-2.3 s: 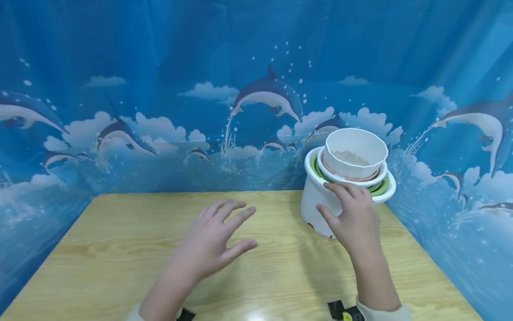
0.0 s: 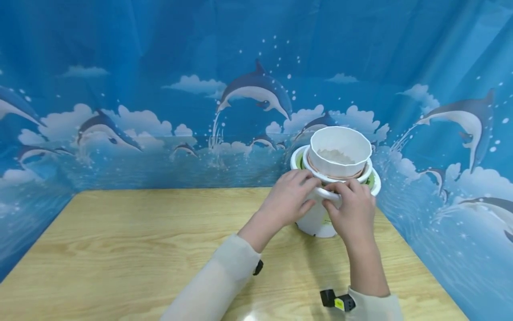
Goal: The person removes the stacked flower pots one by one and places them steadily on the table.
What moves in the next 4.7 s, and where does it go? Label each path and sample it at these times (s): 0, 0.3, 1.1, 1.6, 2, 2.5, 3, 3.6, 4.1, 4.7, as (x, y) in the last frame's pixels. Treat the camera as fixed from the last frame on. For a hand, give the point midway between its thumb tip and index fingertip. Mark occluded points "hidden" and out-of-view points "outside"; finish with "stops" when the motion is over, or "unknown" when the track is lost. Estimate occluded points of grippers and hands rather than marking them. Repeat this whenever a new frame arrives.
stack of white and green round flower pots: (329, 198) (322, 200) (301, 207) (278, 217) (269, 224) (258, 228) (252, 234) (248, 241) stops
small white faceted flower pot: (339, 154) (330, 155) (306, 160) (282, 165) (274, 171) (260, 175) (252, 179) (246, 184) (260, 179) (255, 180)
peach faceted flower pot: (336, 176) (327, 177) (304, 184) (281, 193) (272, 202) (260, 206) (252, 211) (248, 213) stops
left hand: (318, 194) (313, 195) (292, 202) (269, 213) (258, 223) (241, 233) (228, 240) (220, 252) stops
right hand: (327, 196) (321, 197) (297, 208) (278, 218) (270, 229) (252, 238) (237, 247) (267, 202) (280, 195) (269, 199)

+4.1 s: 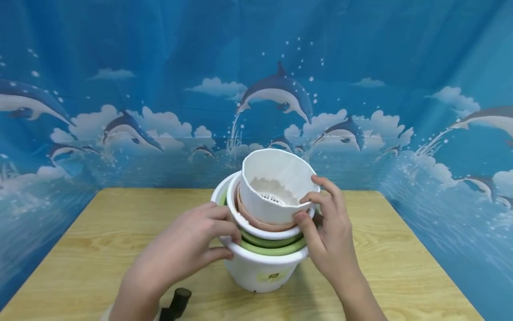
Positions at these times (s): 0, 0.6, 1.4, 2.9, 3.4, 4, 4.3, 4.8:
small white faceted flower pot: (277, 189) (273, 191) (281, 188) (343, 162) (351, 161) (352, 165) (350, 169) (346, 181)
right hand: (298, 207) (287, 211) (287, 219) (355, 205) (356, 194) (354, 188) (351, 187) (345, 191)

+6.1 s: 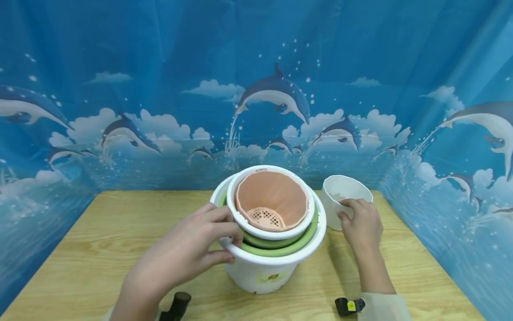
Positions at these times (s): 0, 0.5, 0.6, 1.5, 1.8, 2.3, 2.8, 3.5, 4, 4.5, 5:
small white faceted flower pot: (345, 202) (352, 203) (354, 202) (363, 196) (364, 196) (364, 196) (362, 192) stops
right hand: (341, 209) (351, 206) (351, 207) (352, 203) (354, 203) (358, 204) (351, 205) (342, 186) (306, 207) (278, 231) (272, 234)

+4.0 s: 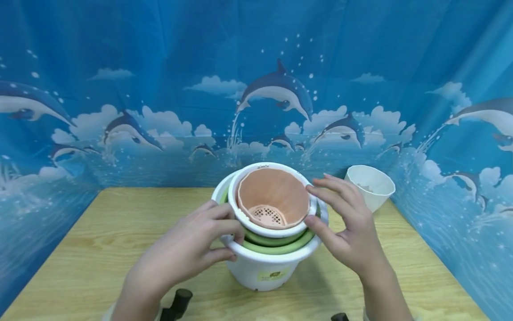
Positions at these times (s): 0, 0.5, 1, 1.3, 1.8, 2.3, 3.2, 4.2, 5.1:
peach faceted flower pot: (274, 199) (274, 199) (273, 199) (273, 199) (273, 198) (273, 197) (278, 193) (289, 179) (321, 162)
right hand: (308, 205) (279, 230) (273, 232) (272, 231) (271, 229) (270, 227) (280, 221) (304, 216) (340, 204)

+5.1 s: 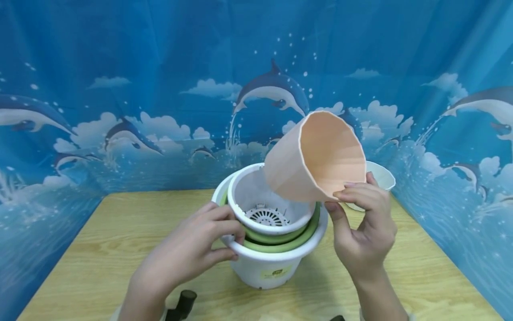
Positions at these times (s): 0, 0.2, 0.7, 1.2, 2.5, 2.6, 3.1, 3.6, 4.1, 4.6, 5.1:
peach faceted flower pot: (315, 160) (316, 159) (331, 153) (339, 152) (344, 159) (342, 161) (337, 168) (331, 178) (326, 187) (325, 191) (325, 192)
right hand: (335, 201) (336, 199) (347, 193) (354, 188) (353, 182) (351, 183) (346, 184) (336, 187) (330, 193) (327, 196) (325, 197)

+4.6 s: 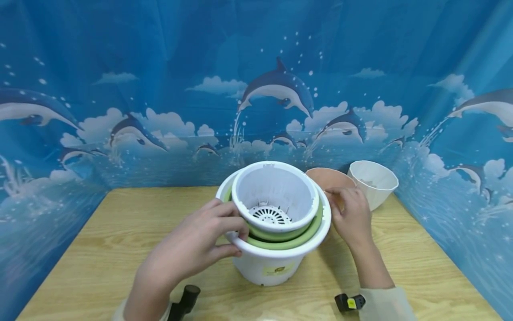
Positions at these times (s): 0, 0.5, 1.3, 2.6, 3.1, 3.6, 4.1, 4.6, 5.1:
right hand: (330, 195) (328, 197) (326, 200) (324, 201) (324, 199) (324, 198) (330, 184) (298, 210) (288, 229)

